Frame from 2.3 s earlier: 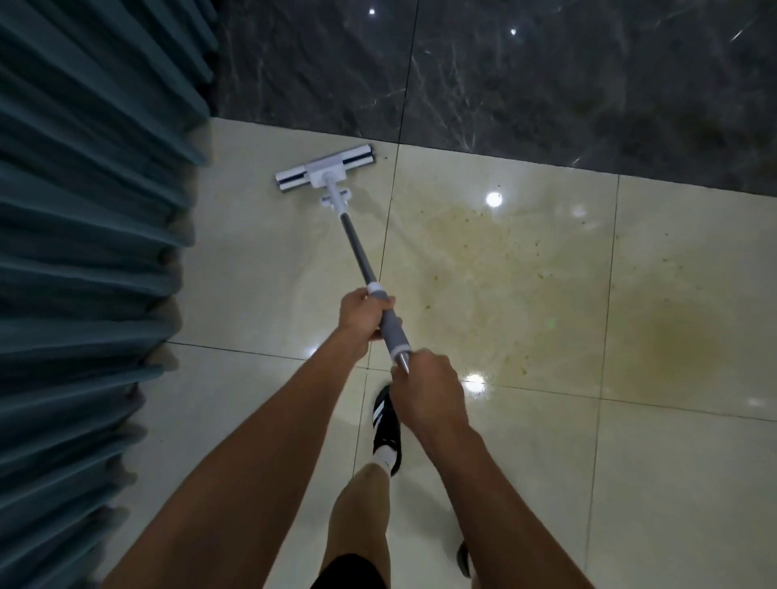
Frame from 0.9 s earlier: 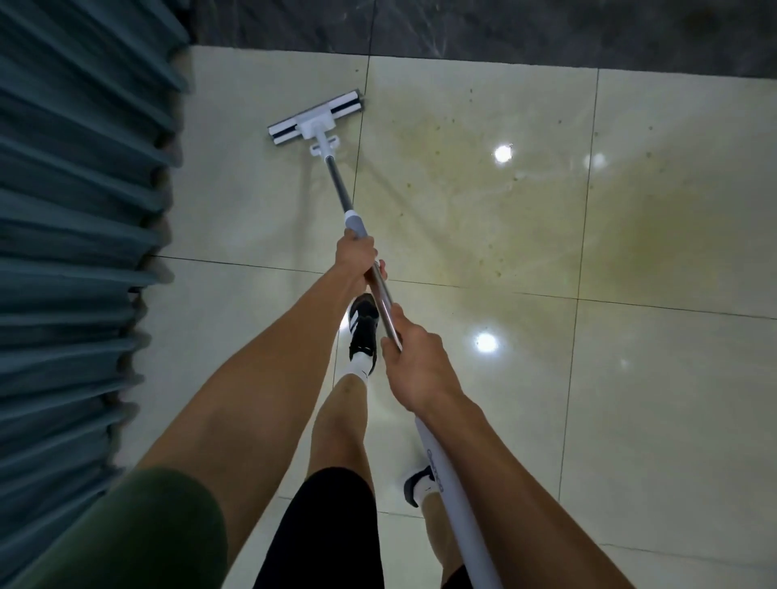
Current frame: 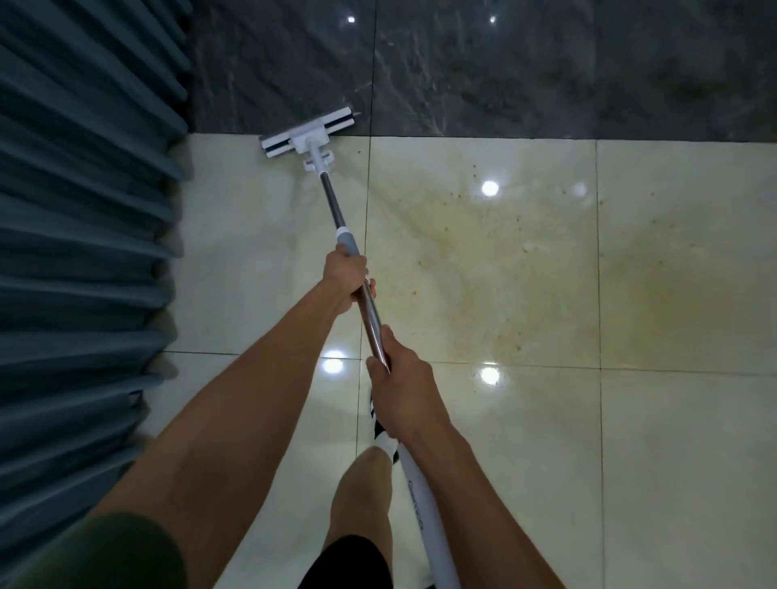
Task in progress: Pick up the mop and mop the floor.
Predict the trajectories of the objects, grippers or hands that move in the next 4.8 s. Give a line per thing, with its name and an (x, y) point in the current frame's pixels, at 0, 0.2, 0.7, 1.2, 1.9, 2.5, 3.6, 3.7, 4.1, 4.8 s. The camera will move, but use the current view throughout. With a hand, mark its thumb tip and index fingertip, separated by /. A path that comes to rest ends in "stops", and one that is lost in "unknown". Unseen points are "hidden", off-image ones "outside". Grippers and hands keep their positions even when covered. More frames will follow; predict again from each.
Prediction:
white and grey sponge mop: (346, 239) (394, 305) (512, 474) (474, 338) (485, 291) (612, 553) (629, 304) (639, 324) (724, 533) outside
left hand: (360, 264)/(361, 259) (404, 323)/(402, 317) (511, 478)/(497, 455) (475, 354)/(472, 348) (483, 317)/(479, 305) (585, 541)/(568, 512) (604, 321)/(597, 317) (611, 339)/(599, 331) (678, 519)/(667, 506) (748, 515)/(724, 504)
right hand: (373, 353)/(385, 320) (424, 440)/(433, 399) outside (514, 492)/(511, 446) (508, 430)/(515, 391) outside (661, 438)/(658, 403) (673, 464)/(666, 428) outside outside

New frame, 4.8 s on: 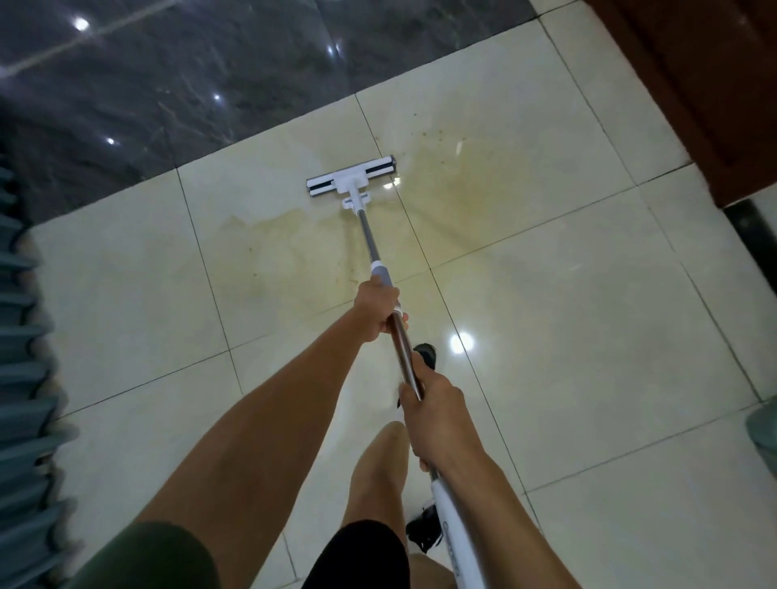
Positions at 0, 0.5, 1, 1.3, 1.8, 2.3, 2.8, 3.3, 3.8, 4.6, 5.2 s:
white and grey sponge mop: (380, 272) (365, 127) (441, 208) (520, 294) (538, 277) (489, 106) (504, 98) (620, 250) (636, 243) (576, 46) (622, 189)
left hand: (396, 290)/(395, 294) (379, 157)/(378, 164) (450, 237)/(446, 241) (521, 318)/(516, 319) (530, 297)/(527, 303) (495, 138)/(485, 146) (507, 133)/(497, 137) (613, 279)/(598, 277) (622, 276)/(610, 273) (569, 69)/(564, 85) (613, 222)/(601, 223)
right hand: (406, 380)/(414, 345) (388, 193)/(392, 177) (475, 296)/(479, 274) (573, 415)/(560, 389) (603, 393)/(587, 371) (530, 168)/(524, 157) (543, 159)/(539, 153) (686, 356)/(671, 332) (706, 351)/(691, 325) (600, 101)/(599, 98) (643, 276)/(632, 270)

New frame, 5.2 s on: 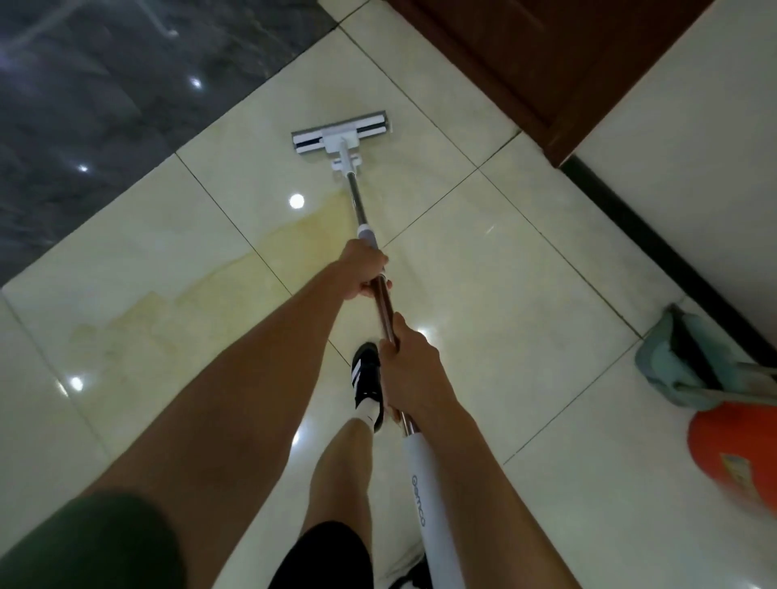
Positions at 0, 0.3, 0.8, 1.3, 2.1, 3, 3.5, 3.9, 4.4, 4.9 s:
white and grey sponge mop: (365, 234) (426, 368) (418, 313) (368, 104) (423, 279) (102, 484) outside outside (33, 481) outside
left hand: (387, 260)/(381, 260) (440, 387)/(431, 379) (429, 337)/(425, 330) (380, 135)/(383, 135) (445, 306)/(434, 305) (183, 453)/(188, 456) outside outside (115, 445)/(126, 451) (62, 439)/(79, 442)
right hand: (385, 337)/(390, 323) (459, 520)/(456, 479) (444, 449)/(449, 409) (381, 177)/(386, 169) (480, 424)/(474, 357) outside/(172, 540) outside outside (88, 505)/(87, 467) (39, 488)/(33, 458)

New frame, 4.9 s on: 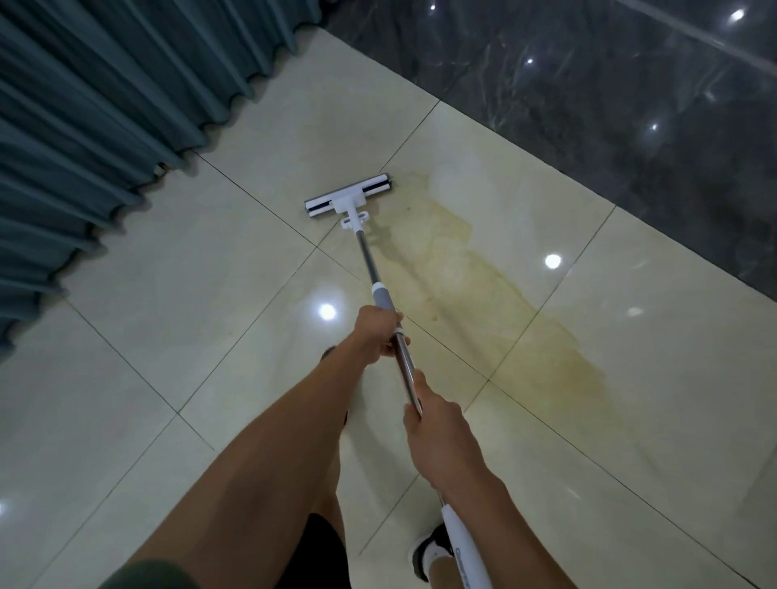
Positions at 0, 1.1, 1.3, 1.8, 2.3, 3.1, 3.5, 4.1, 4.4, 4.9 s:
white and grey sponge mop: (381, 294) (335, 182) (380, 269) (455, 418) (410, 299) (333, 225) (265, 156) (224, 22) (235, 29) (308, 122)
left hand: (401, 317)/(395, 322) (353, 214)/(349, 219) (397, 296)/(390, 298) (471, 443)/(458, 437) (427, 330)/(418, 329) (356, 262)/(352, 261) (300, 195)/(296, 196) (257, 62)/(253, 67) (266, 72)/(260, 69) (331, 160)/(330, 163)
right hand: (407, 399)/(417, 361) (329, 257)/(350, 237) (380, 369)/(399, 339) (471, 587)/(487, 527) (405, 426)/(426, 380) (288, 346)/(315, 293) (225, 260)/(245, 211) (212, 74)/(220, 61) (222, 80)/(232, 62) (295, 197)/(307, 171)

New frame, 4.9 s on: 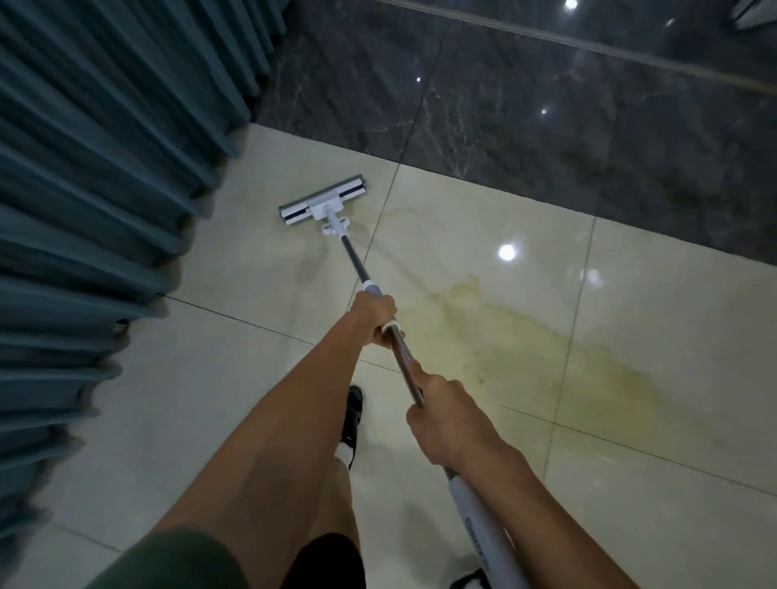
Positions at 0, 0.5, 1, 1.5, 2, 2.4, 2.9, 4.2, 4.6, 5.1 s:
white and grey sponge mop: (371, 289) (586, 441) (548, 358) (479, 274) (529, 367) (695, 588) outside (463, 489) (662, 580) outside
left hand: (391, 309)/(391, 312) (582, 454)/(579, 456) (554, 381)/(538, 379) (493, 296)/(480, 295) (538, 387)/(526, 384) (683, 588)/outside outside (484, 483)/(474, 484) (659, 568)/(656, 575) outside
right hand: (422, 402)/(408, 355) outside/(652, 548) (666, 546)/(623, 455) (546, 385)/(535, 355) (598, 504)/(592, 460) outside outside outside/(573, 573) outside outside

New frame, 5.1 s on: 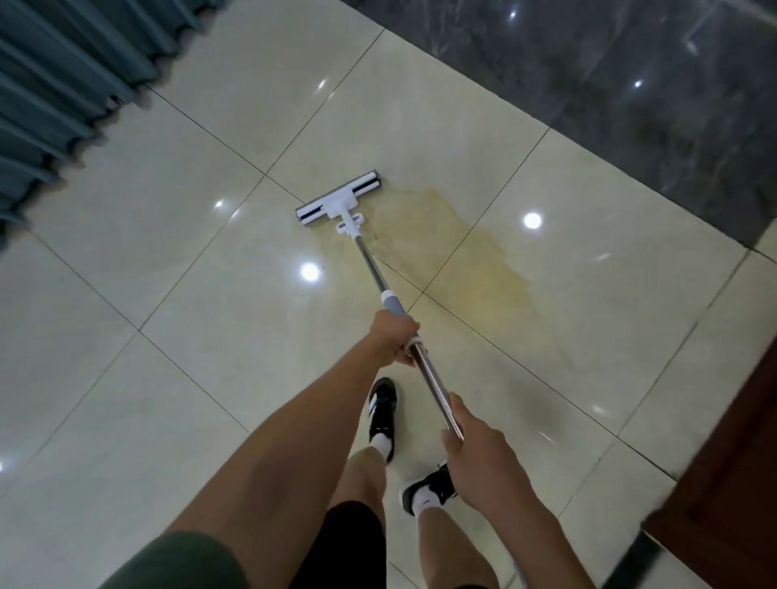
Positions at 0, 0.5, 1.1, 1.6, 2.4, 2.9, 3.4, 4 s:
white and grey sponge mop: (391, 301) (339, 208) (398, 338) (498, 544) (418, 319) (419, 397) (413, 551) (304, 378)
left hand: (417, 327)/(406, 328) (363, 232)/(359, 234) (414, 347)/(413, 355) (505, 544)/(499, 546) (430, 339)/(421, 336) (434, 413)/(424, 411) (431, 539)/(419, 530) (338, 385)/(329, 382)
right hand: (446, 425)/(451, 385) (372, 289)/(383, 268) (440, 466)/(444, 422) outside (434, 452)/(450, 413) (430, 558)/(451, 509) outside (324, 546)/(339, 487)

